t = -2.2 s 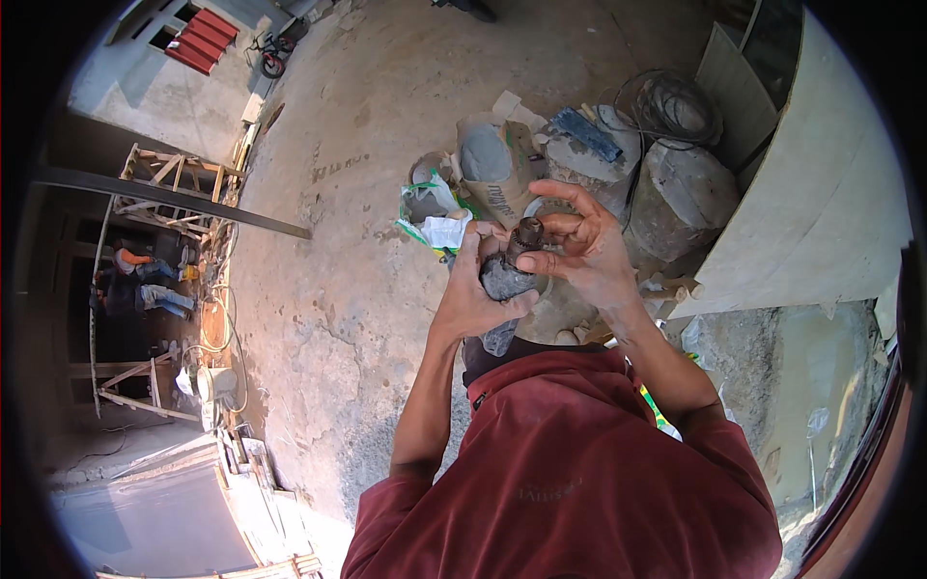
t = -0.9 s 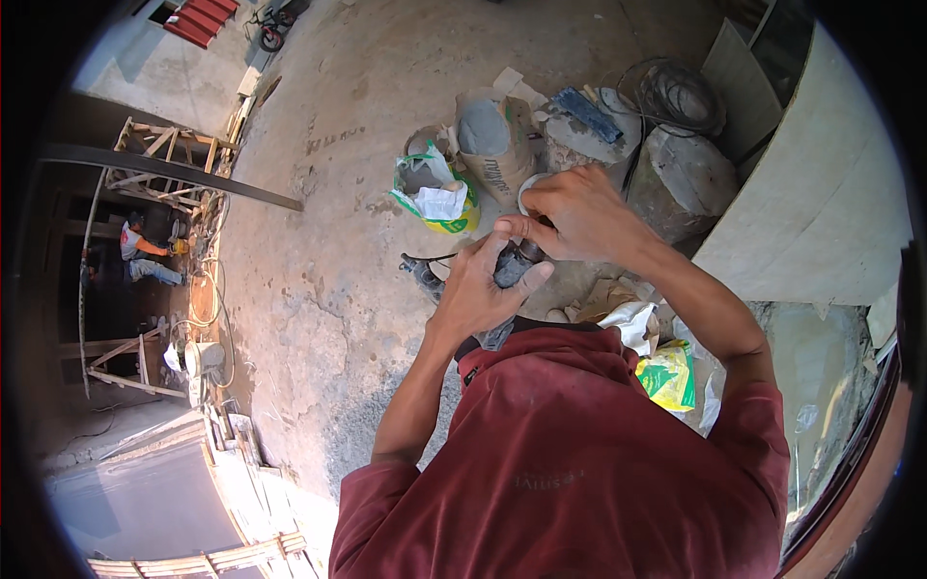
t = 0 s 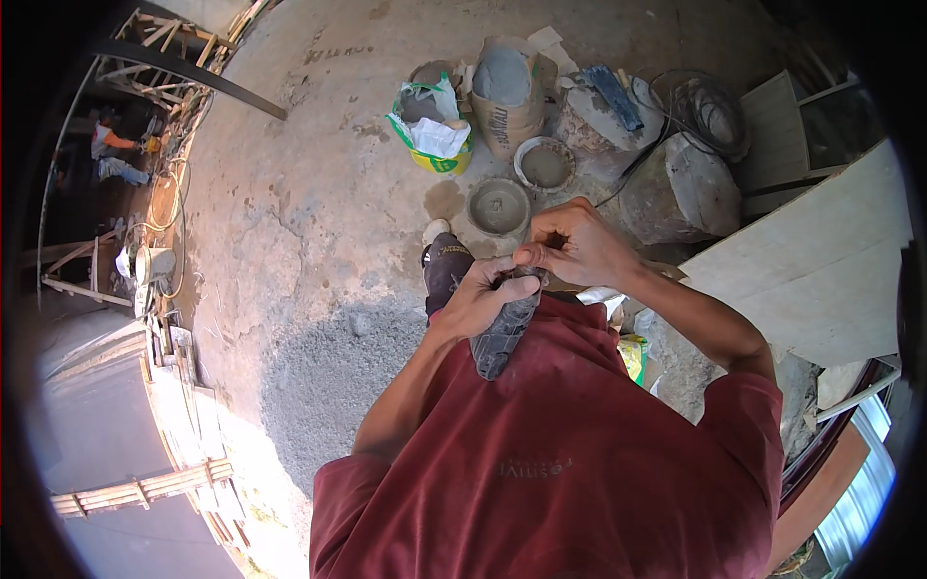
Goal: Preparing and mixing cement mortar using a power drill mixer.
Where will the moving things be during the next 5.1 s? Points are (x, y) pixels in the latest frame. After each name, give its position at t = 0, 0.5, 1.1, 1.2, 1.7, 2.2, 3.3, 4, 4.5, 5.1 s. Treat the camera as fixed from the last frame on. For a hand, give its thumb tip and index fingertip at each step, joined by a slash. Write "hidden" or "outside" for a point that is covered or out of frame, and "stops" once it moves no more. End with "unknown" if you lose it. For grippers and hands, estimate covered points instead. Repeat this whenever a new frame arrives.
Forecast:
dark gray corded power drill: (505, 316) (496, 288) (501, 248) (505, 246) (501, 238) (407, 174) (326, 206) (441, 274) (440, 283) (448, 275)
small metal chuck key: hidden hidden hidden hidden hidden (586, 217) (546, 236) (499, 193) (480, 207) (549, 232)
left hand: (538, 284)/(536, 286) (534, 310)/(513, 271) (543, 266)/(497, 231) (543, 266)/(492, 215) (535, 254)/(488, 199) (351, 116)/(373, 105) (238, 124)/(294, 88) (413, 211)/(440, 224) (414, 217)/(441, 225) (417, 206)/(445, 214)
right hand: (519, 260)/(545, 253) (501, 328)/(508, 272) (517, 267)/(522, 220) (534, 260)/(520, 212) (517, 243)/(517, 202) (582, 210)/(582, 211) (552, 234)/(550, 231) (496, 208)/(495, 202) (494, 204)/(482, 190) (567, 225)/(553, 233)

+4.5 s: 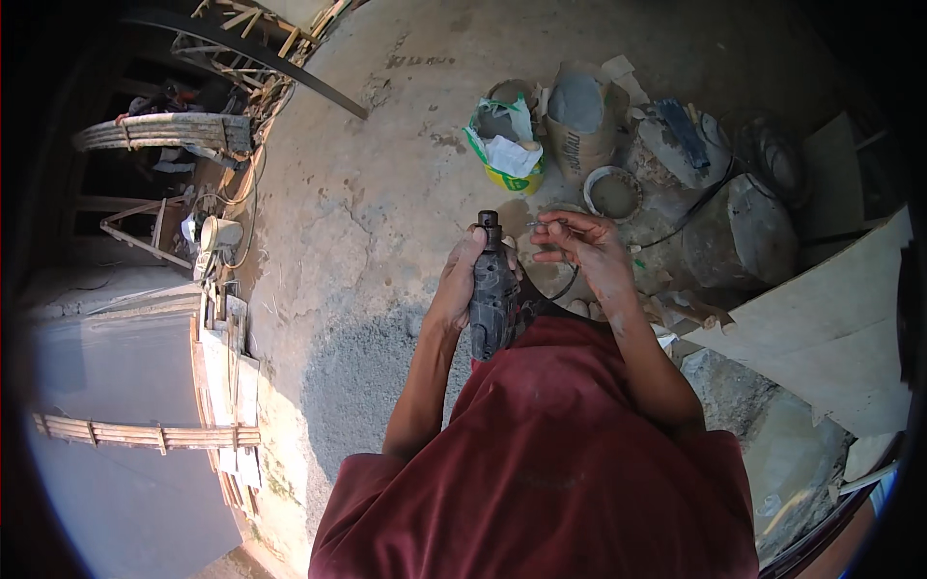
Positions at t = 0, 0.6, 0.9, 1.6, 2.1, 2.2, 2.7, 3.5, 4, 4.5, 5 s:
dark gray corded power drill: (492, 294) (500, 287) (522, 288) (548, 311) (554, 301) (554, 303) (553, 308) (546, 307) stops
small metal chuck key: (539, 227) (601, 260) (620, 270) (589, 269) (599, 276) (598, 278) (588, 283) (591, 276) (580, 271) stops
left hand: (475, 229)/(501, 240) (479, 219)/(505, 230) (509, 224)/(533, 238) (551, 260)/(564, 262) (574, 281)/(567, 258) (573, 283)/(566, 259) (573, 285)/(566, 262) (561, 276)/(554, 253) (556, 276)/(548, 265) stops
right hand: (551, 227)/(542, 212) (619, 254)/(605, 261) (616, 273)/(625, 283) (598, 274)/(585, 264) (609, 278)/(598, 272) (611, 279)/(599, 274) (582, 294)/(583, 280) (597, 282)/(598, 271) (586, 273)/(583, 262) (585, 268)/(583, 263) (591, 275)/(594, 259)

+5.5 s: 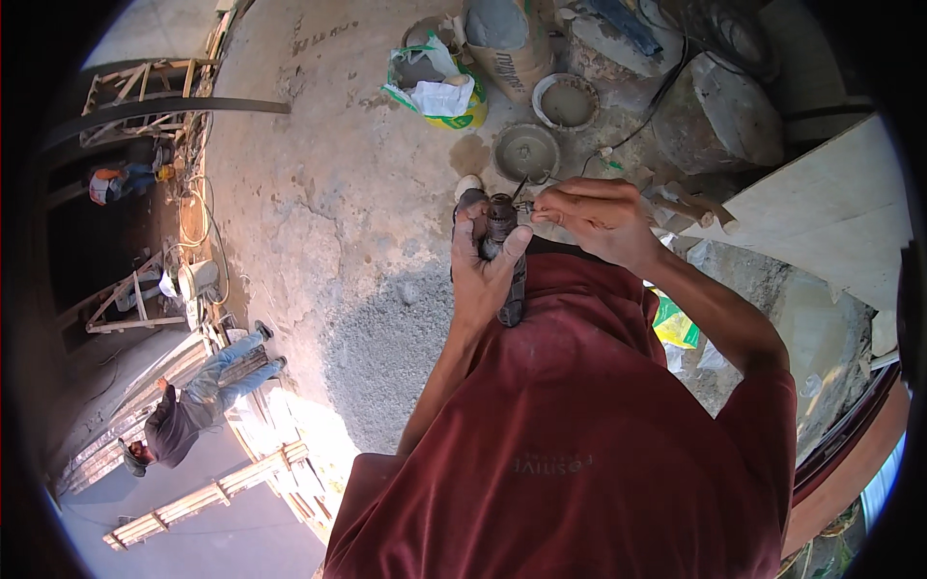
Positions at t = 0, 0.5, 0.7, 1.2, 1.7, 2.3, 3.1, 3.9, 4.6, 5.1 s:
dark gray corded power drill: (505, 263) (490, 295) (480, 303) (466, 312) (471, 308) (472, 300) (503, 291) (478, 284) (473, 281) (467, 283)
small metal chuck key: (530, 208) (523, 258) (495, 266) (458, 273) (469, 265) (481, 256) (473, 209) (480, 182) (449, 223) (461, 238)
left hand: (523, 230)/(496, 211) (496, 302)/(489, 263) (459, 306)/(468, 268) (412, 311)/(438, 264) (431, 302)/(461, 270) (435, 304)/(491, 247) (450, 237)/(506, 245) (437, 251)/(488, 241) (443, 283)/(462, 238) (459, 289)/(468, 243)
right hand: (557, 217)/(551, 199) (531, 248)/(522, 251) (502, 254)/(495, 262) (461, 261)/(454, 272) (471, 257)/(467, 267) (482, 259)/(471, 240) (480, 218)/(464, 205) (504, 184)/(487, 178) (464, 199)/(446, 216) (470, 230)/(461, 245)

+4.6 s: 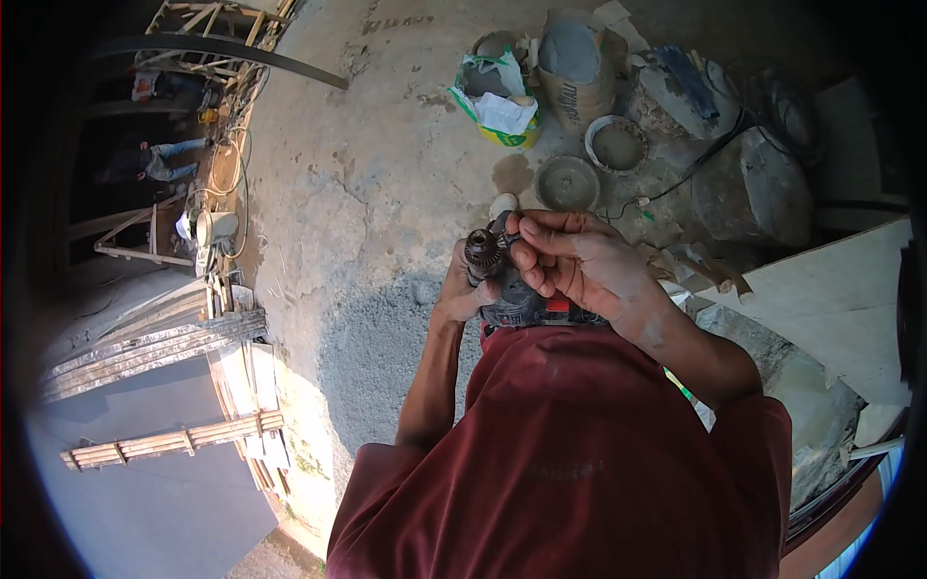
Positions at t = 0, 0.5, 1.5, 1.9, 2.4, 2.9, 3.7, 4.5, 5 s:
dark gray corded power drill: (513, 297) (510, 297) (494, 288) (462, 283) (475, 286) (523, 269) (597, 268) (602, 274) (606, 273)
small metal chuck key: (511, 239) (523, 255) (612, 166) (669, 164) (524, 255) (622, 187) (637, 224) stops
left hand: (489, 292)/(509, 254) (505, 301)/(517, 260) (433, 237)/(492, 253) (387, 252)/(457, 251) (377, 278)/(471, 270) (526, 218)/(531, 217) (629, 262)/(600, 224) (631, 267)/(609, 226) (634, 267)/(610, 225)
right hand: (531, 220)/(511, 232) (534, 251)/(520, 262) (630, 168)/(607, 165) (682, 166)/(662, 156) (528, 260)/(527, 260) (636, 186)/(620, 180) (649, 229)/(641, 219) (648, 234)/(643, 227) (642, 231)/(638, 220)

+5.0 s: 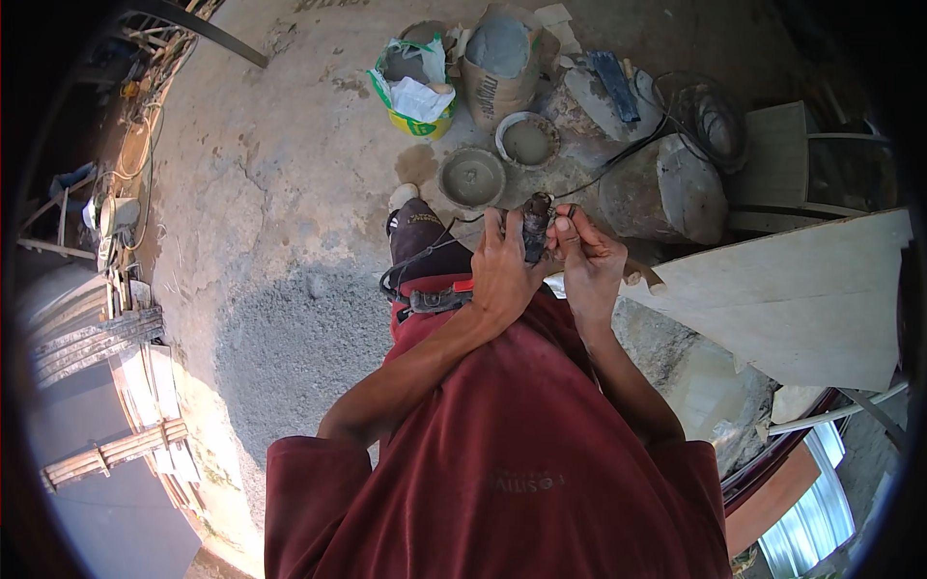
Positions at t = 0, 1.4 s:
dark gray corded power drill: (517, 261) (419, 193)
small metal chuck key: (561, 213) (479, 202)
left hand: (546, 255)/(524, 211) (452, 205)/(443, 170)
right hand: (560, 218)/(556, 207) (487, 198)/(480, 195)

